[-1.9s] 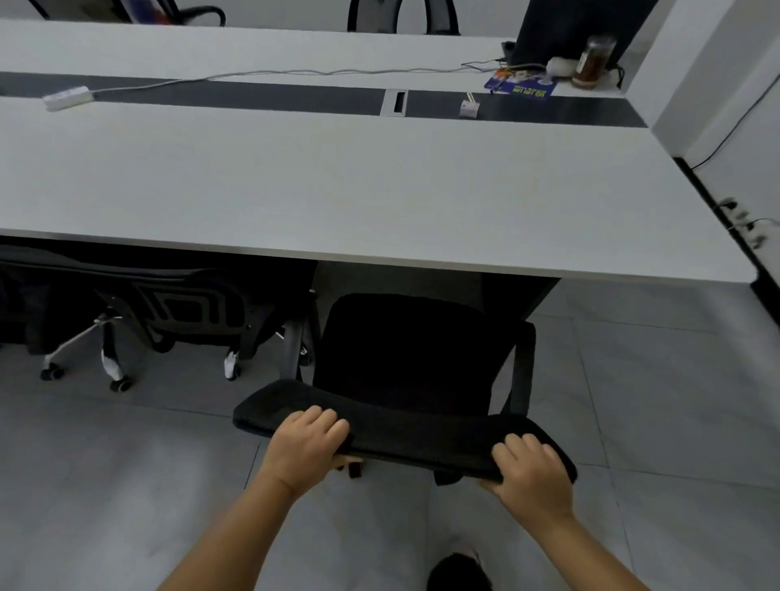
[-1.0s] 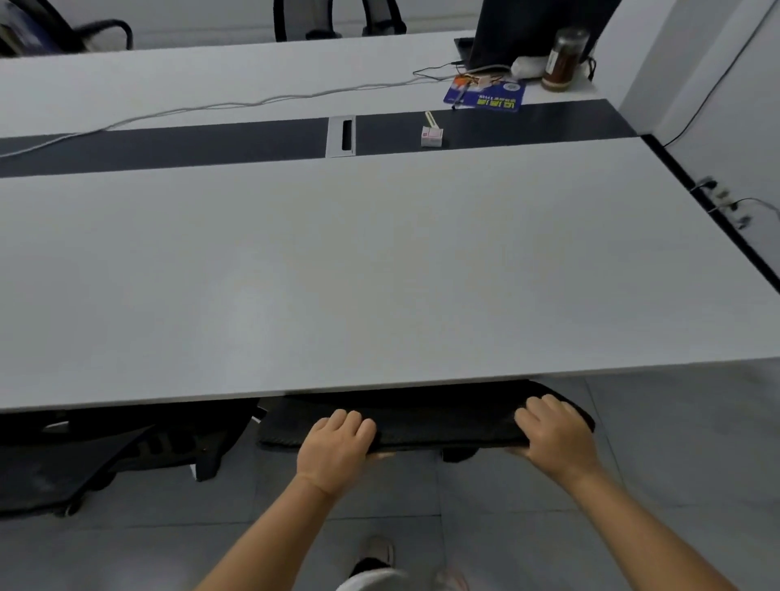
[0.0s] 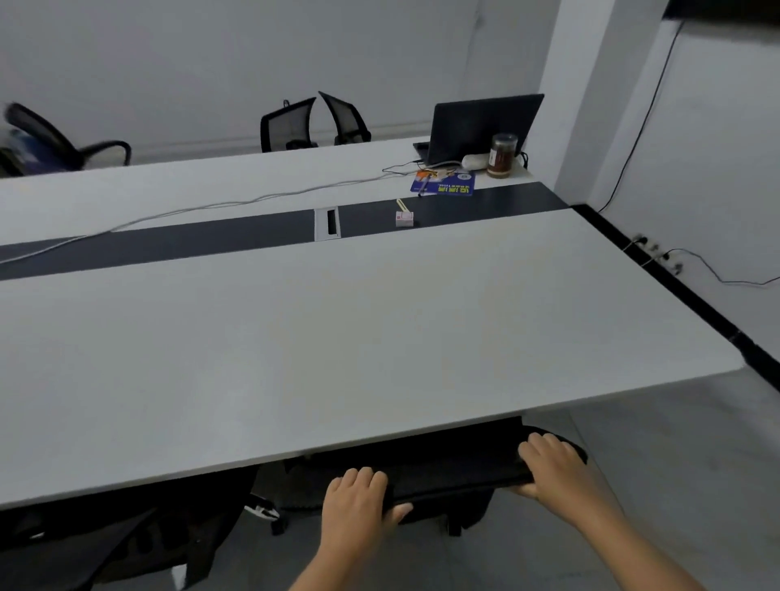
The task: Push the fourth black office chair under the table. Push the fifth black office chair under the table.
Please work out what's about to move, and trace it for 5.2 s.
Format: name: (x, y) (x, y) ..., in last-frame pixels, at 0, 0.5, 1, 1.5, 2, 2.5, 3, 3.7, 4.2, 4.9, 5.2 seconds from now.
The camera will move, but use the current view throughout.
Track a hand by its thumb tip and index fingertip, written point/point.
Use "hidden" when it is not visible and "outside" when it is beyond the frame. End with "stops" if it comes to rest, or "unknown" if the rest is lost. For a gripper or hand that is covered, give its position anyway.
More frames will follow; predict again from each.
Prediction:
black mesh office chair: (427, 475) (376, 459) stops
left hand: (417, 514)/(384, 522) (618, 513)/(595, 480) outside outside outside (697, 213)/(703, 200) (634, 159)/(630, 159) (548, 133)/(545, 130) (500, 110)/(501, 104) (437, 99)/(435, 98) (405, 90)/(403, 89)
right hand: (512, 528)/(530, 487) (663, 539)/(653, 508) outside outside outside outside/(767, 187) (681, 147)/(675, 154) (577, 126)/(575, 119) (523, 105)/(519, 97) (455, 97)/(450, 87) (417, 86)/(413, 84)

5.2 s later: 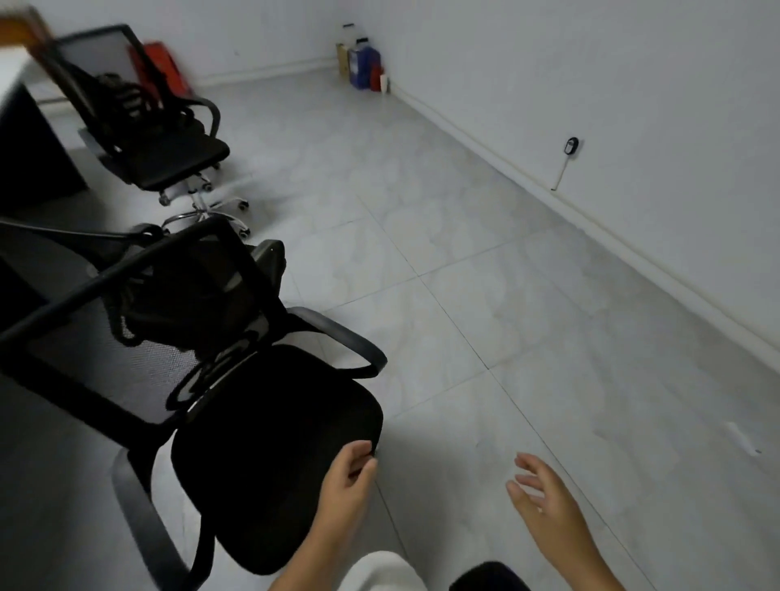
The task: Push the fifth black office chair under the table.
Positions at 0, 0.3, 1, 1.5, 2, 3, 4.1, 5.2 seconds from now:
black mesh office chair: (238, 420) (238, 420) (238, 420) (238, 420) (255, 409) (284, 406) (175, 449) (81, 500)
left hand: (375, 460)/(376, 445) (386, 356)/(386, 343) (294, 256)/(284, 255) (209, 229)/(198, 249) (226, 228)/(199, 252) (332, 273)/(341, 295) (166, 365)/(169, 402) outside
right hand: (505, 493)/(509, 462) (477, 378)/(474, 360) (367, 221)/(360, 209) (275, 204)/(263, 198) (193, 208)/(172, 225) (268, 235)/(264, 243) (139, 292)/(154, 289) outside

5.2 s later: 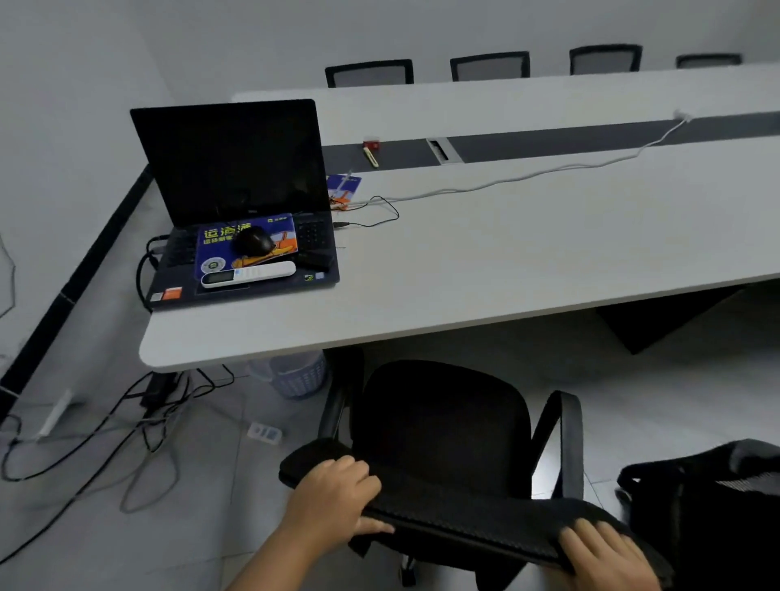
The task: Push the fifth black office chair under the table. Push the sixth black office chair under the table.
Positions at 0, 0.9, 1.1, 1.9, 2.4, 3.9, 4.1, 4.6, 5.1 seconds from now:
black mesh office chair: (445, 469) (452, 387) (454, 382) (463, 389) stops
black mesh office chair: (713, 518) (713, 518) (713, 518) (713, 518) (713, 518) outside outside outside hidden
left hand: (393, 533)/(363, 513) (459, 353)/(430, 362) (463, 327)/(425, 350) (586, 435)/(594, 425) (762, 505)/outside outside outside unknown
right hand: (548, 551)/(561, 546) (542, 345)/(558, 327) (538, 330)/(554, 321) (638, 483)/(666, 485) outside outside unknown

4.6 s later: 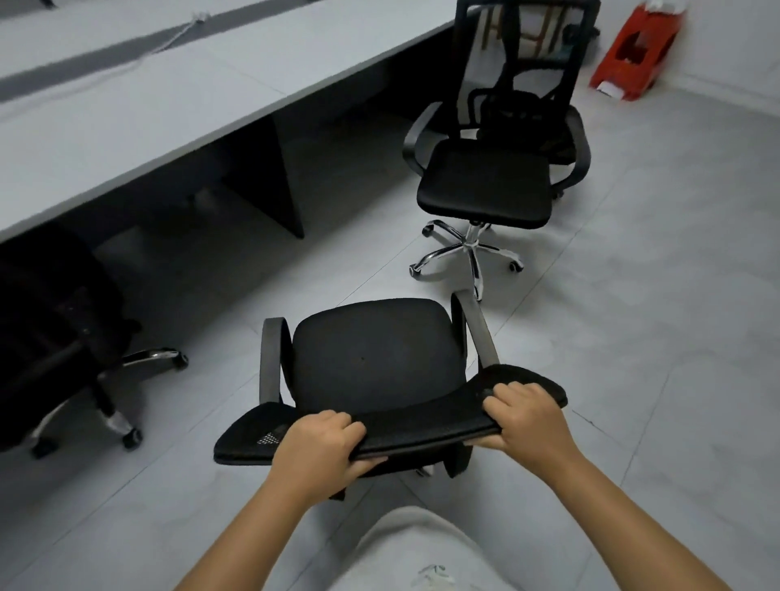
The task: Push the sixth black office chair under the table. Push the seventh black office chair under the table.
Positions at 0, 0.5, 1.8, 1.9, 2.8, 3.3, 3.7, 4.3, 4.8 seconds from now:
black mesh office chair: (380, 390) (421, 396) (289, 294) (277, 285) (249, 254) (259, 248) (240, 263) (239, 236) (239, 236)
left hand: (384, 453)/(348, 453) (500, 470)/(467, 472) (255, 227)/(248, 250) (244, 228)/(230, 233) (152, 190)/(126, 154) (166, 133)/(149, 135) (170, 103)/(175, 130) (303, 149)/(305, 128) (459, 178)/(467, 165)
right hand: (459, 422)/(499, 416) (564, 410)/(583, 391) (321, 199)/(348, 196) (296, 179)/(324, 180) (196, 124)/(227, 129) (206, 100)/(234, 105) (209, 96)/(225, 104) (355, 174)/(366, 164) (495, 221)/(512, 211)

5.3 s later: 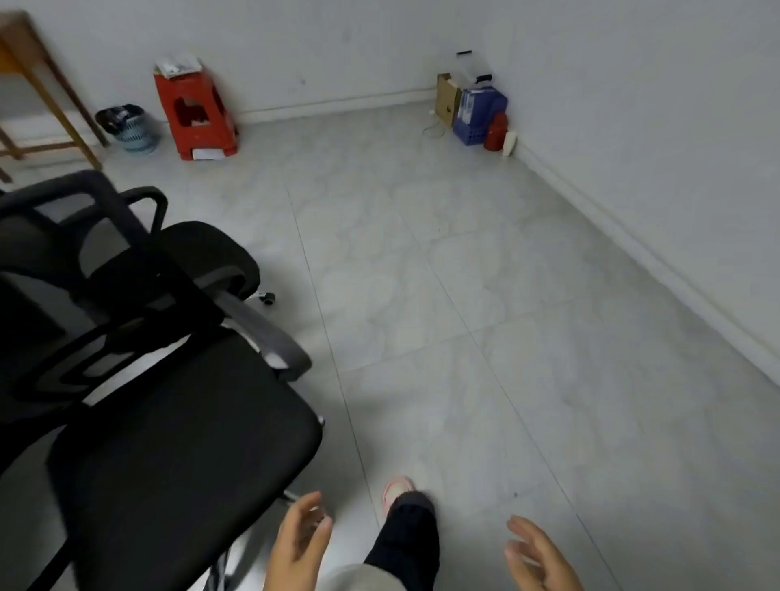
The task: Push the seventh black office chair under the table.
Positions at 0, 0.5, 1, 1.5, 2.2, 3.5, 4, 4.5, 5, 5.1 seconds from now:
black mesh office chair: (158, 420) (158, 420) (158, 420) (158, 420) (151, 423) (211, 406) (173, 425) (114, 481) (84, 492) (79, 495)
left hand: (331, 524)/(333, 501) (379, 288)/(374, 272) (304, 219)/(296, 211) (169, 250)/(154, 237) (36, 193)/outside (223, 216)/(254, 258) (151, 242)/(176, 297) (31, 315)/(45, 344) (14, 347)/(18, 373) (11, 380)/(24, 414)
right hand: (498, 558)/(497, 521) (464, 284)/(458, 254) (354, 177)/(345, 164) (204, 194)/(194, 193) outside (228, 225)/(210, 203) (142, 224)/(147, 227) (4, 274)/(12, 265) (1, 299)/(2, 278) (19, 322)/(22, 294)

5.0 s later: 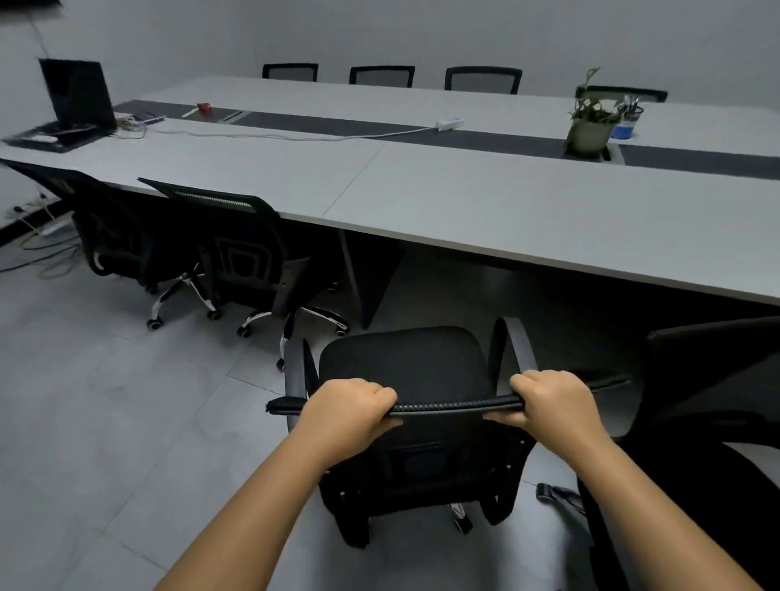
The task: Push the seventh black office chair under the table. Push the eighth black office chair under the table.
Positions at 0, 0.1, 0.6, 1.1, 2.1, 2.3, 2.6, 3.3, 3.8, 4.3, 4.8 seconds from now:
black mesh office chair: (414, 414) (413, 411) (407, 399) (429, 351) (413, 300) (408, 302) (410, 300) (452, 290) (452, 290) hidden hidden
black mesh office chair: (707, 469) (707, 469) (707, 469) (707, 469) (707, 469) (707, 469) (707, 469) (707, 469) (707, 469) (707, 469) (729, 523)
left hand: (400, 415)/(372, 414) (364, 410)/(337, 413) (304, 341)/(285, 354) (341, 284)/(334, 278) (374, 177)/(366, 186) (376, 178)/(367, 188) (392, 183)/(393, 191) (414, 350)/(429, 352) (511, 394)/(527, 391) (637, 310)/(652, 301) (718, 296)/(731, 293)
right hand: (482, 408)/(530, 408) (449, 418)/(498, 423) (410, 401)/(447, 416) (435, 309)/(459, 319) (441, 201)/(460, 206) (440, 203)/(462, 208) (440, 213)/(458, 205) (403, 389)/(431, 417) (542, 500)/(575, 502) (682, 379)/(711, 392) (683, 346)/(734, 349)

